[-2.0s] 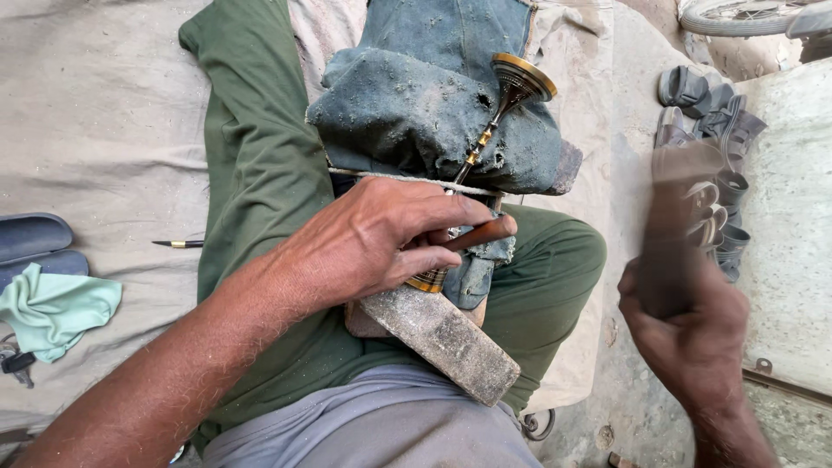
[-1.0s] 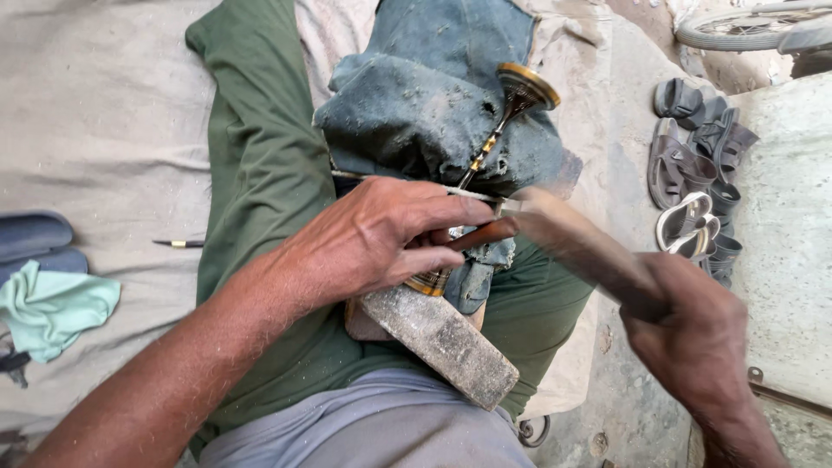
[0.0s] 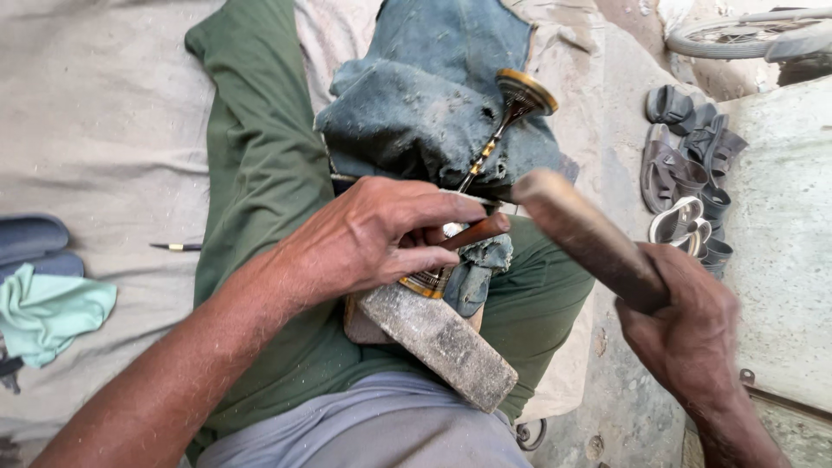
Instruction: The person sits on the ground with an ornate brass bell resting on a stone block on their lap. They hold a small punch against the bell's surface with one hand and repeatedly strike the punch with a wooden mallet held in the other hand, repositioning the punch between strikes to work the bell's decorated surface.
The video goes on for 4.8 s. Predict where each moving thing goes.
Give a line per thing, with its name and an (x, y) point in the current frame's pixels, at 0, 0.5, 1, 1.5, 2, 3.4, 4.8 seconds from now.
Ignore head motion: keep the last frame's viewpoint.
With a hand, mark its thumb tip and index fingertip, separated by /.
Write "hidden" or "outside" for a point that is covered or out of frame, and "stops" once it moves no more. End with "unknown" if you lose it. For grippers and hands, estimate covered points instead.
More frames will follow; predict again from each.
wooden mallet stick: (593, 241) (622, 236) (490, 219) (570, 245) (558, 272) (555, 276) (620, 276)
small brown-handled punch: (472, 234) (468, 234) (400, 224) (474, 253) (481, 258) stops
ornate brass bell with long stem: (467, 182) (467, 182) (450, 205) (462, 188) stops
left hand: (450, 266)/(490, 212) (447, 267)/(481, 213) (397, 258)/(419, 211) (464, 283)/(487, 236) (462, 286)/(493, 237) (459, 285)/(492, 236) (456, 285)/(498, 247)
right hand: (618, 288)/(631, 257) (620, 282)/(637, 256) (477, 306)/(466, 254) (515, 305)/(531, 280) (550, 326)/(571, 308) (571, 318)/(587, 309) (564, 321)/(582, 313)

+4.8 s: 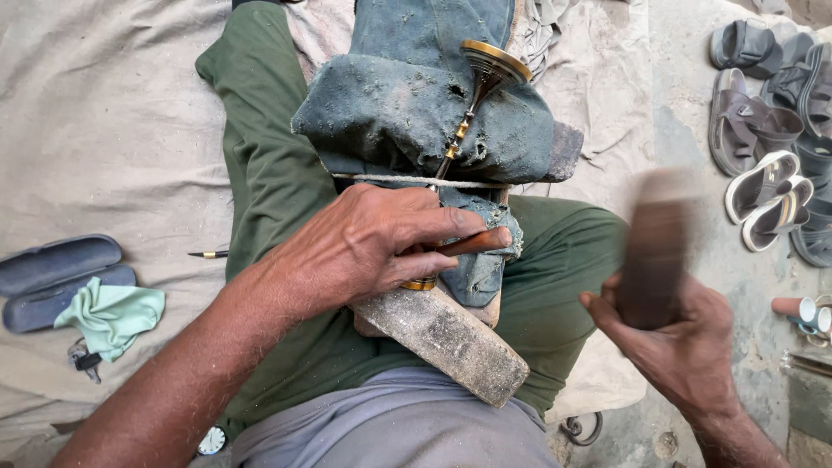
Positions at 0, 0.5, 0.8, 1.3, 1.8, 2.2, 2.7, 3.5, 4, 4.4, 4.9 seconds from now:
wooden mallet stick: (657, 250) (625, 262) (571, 255) (471, 225) (576, 169) (607, 146) (539, 179) (572, 108) (507, 163) (514, 110) (513, 117)
small brown-handled punch: (471, 243) (472, 246) (461, 246) (380, 215) (413, 206) (437, 204) (430, 202) (419, 194) (419, 197) (418, 192) (416, 190)
ornate brass bell with long stem: (443, 168) (443, 168) (443, 168) (422, 203) (465, 174) stops
left hand: (446, 273)/(487, 229) (447, 273)/(489, 231) (441, 264)/(480, 228) (376, 243)/(389, 199) (426, 240)/(418, 180) (439, 234)/(434, 172) (435, 235)/(428, 178) (429, 231)/(421, 168) (427, 228)/(419, 166) stops
right hand: (591, 305)/(613, 295) (597, 306)/(615, 292) (567, 304)/(590, 291) (473, 300)/(471, 268) (529, 263)/(546, 243) (629, 226)/(641, 199) (629, 228)/(633, 195) (626, 207)/(627, 177) (615, 205)/(605, 165) (613, 195)/(604, 152) (611, 191)/(604, 156)

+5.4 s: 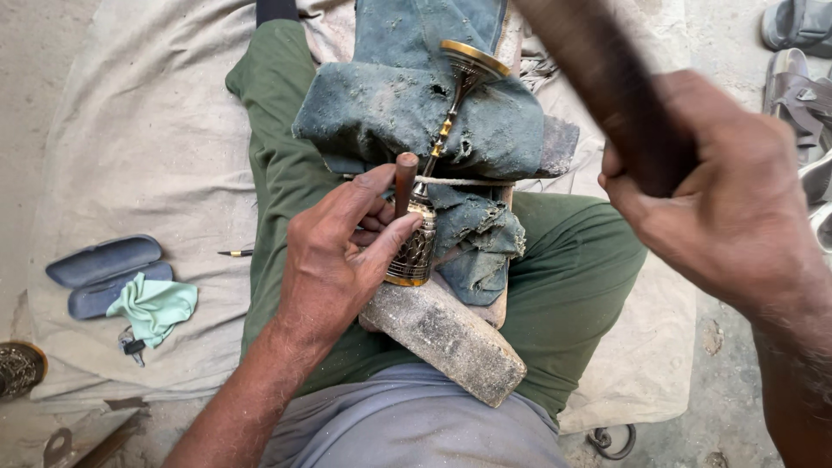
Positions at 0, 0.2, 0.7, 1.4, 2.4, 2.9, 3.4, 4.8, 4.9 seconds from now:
wooden mallet stick: (608, 78) (508, 136) (630, 72) (596, 88) (557, 157) (577, 98) (514, 114) (493, 106) (502, 95)
small brown-handled punch: (403, 187) (402, 191) (396, 191) (392, 200) (425, 200) (371, 181) (388, 183) stops
left hand: (416, 224)/(398, 164) (414, 223)/(396, 167) (411, 220)/(389, 172) (414, 226)/(390, 175) (429, 236)/(422, 178) (399, 209)/(375, 161) (414, 215)/(385, 178) (413, 210)/(385, 169) (412, 209)/(385, 167)
right hand: (614, 174)/(607, 126) (632, 185)/(613, 138) (622, 150)/(624, 106) (617, 175)/(627, 124) (617, 231)/(610, 198) (620, 211)/(626, 173) (664, 164)/(636, 101) (663, 174)/(631, 117) (659, 172)/(632, 119)

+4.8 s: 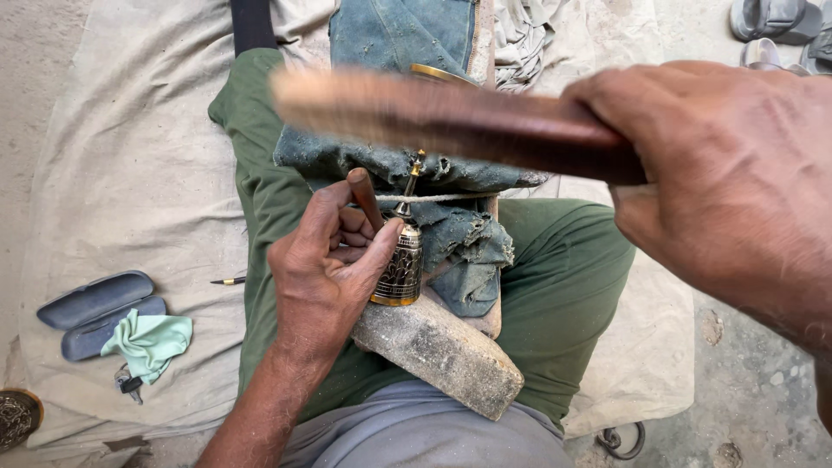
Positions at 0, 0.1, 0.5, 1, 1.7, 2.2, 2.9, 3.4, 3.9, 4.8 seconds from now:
wooden mallet stick: (468, 122) (475, 111) (459, 96) (482, 159) (474, 140) (484, 131) (507, 172) (499, 125) (631, 147) (558, 259)
small brown-handled punch: (368, 202) (369, 200) (370, 201) (374, 206) (375, 200) (365, 208) (386, 211) (390, 200) (370, 207) (443, 250)
left hand: (398, 228)/(367, 190) (397, 228)/(367, 188) (397, 228)/(369, 185) (395, 226)/(371, 188) (396, 226)/(373, 181) (393, 230)/(367, 180) (404, 233)/(383, 191) (407, 233)/(390, 185) (397, 243)/(382, 179) (427, 284)/(451, 240)
right hand: (637, 177)/(601, 124) (633, 175)/(603, 125) (616, 179)/(583, 128) (620, 181)/(593, 131) (611, 178)/(582, 142) (634, 188)/(612, 148) (632, 193)/(613, 153) (617, 190)/(598, 160) (598, 218)/(619, 145) (573, 309)/(590, 298)

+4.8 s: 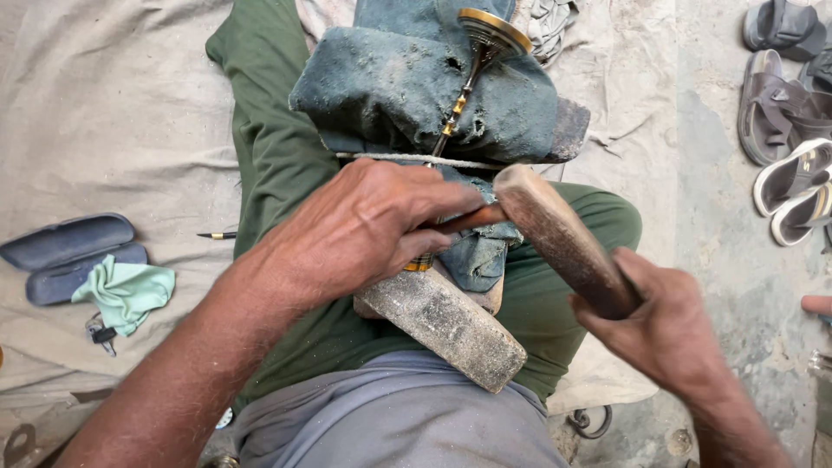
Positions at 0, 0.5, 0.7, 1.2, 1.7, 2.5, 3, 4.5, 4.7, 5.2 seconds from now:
wooden mallet stick: (568, 242) (676, 262) (558, 222) (463, 188) (719, 164) (597, 118) (604, 148) (733, 175) (654, 191) (693, 186)
small brown-handled punch: (468, 218) (436, 199) (361, 176) (404, 228) (439, 176) (437, 178) (435, 191) (443, 208) (446, 208) (450, 213)
ornate brass bell with long stem: (439, 147) (439, 147) (439, 147) (428, 171) (442, 145) stops
left hand: (446, 252)/(478, 208) (432, 233)/(456, 182) (368, 208)/(373, 150) (386, 255)/(396, 214) (447, 217)/(449, 152) (442, 215)/(440, 156) (442, 212)/(445, 161) (440, 243)/(453, 185) stops
right hand: (577, 293)/(596, 283) (560, 299)/(575, 288) (520, 284)/(529, 263) (460, 264)/(454, 231) (587, 262)/(622, 200) (600, 214)/(626, 129) (649, 218)/(672, 155) (614, 291)/(632, 273) (608, 289)/(637, 268) (602, 288)/(634, 275)

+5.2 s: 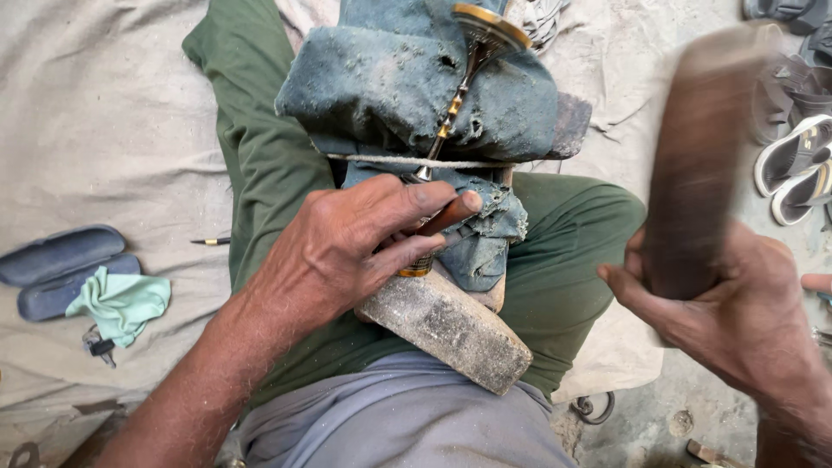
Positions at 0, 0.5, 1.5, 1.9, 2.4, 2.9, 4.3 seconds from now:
wooden mallet stick: (698, 175) (752, 207) (688, 21) (685, 112) (653, 169) (562, 213) (602, 237)
small brown-handled punch: (447, 217) (424, 202) (384, 192) (401, 201) (454, 219) (453, 217) (465, 222)
left hand: (436, 249)/(449, 191) (429, 238)/(439, 174) (406, 218)/(379, 171) (421, 235)/(408, 175) (453, 243)/(457, 191) (448, 247)/(460, 199) (447, 252)/(470, 207)
right hand: (606, 283)/(638, 268) (628, 257)/(649, 238) (580, 115)/(595, 1) (601, 181)/(629, 132) (595, 295)/(616, 242) (595, 294)/(616, 263) (581, 306)/(607, 279)

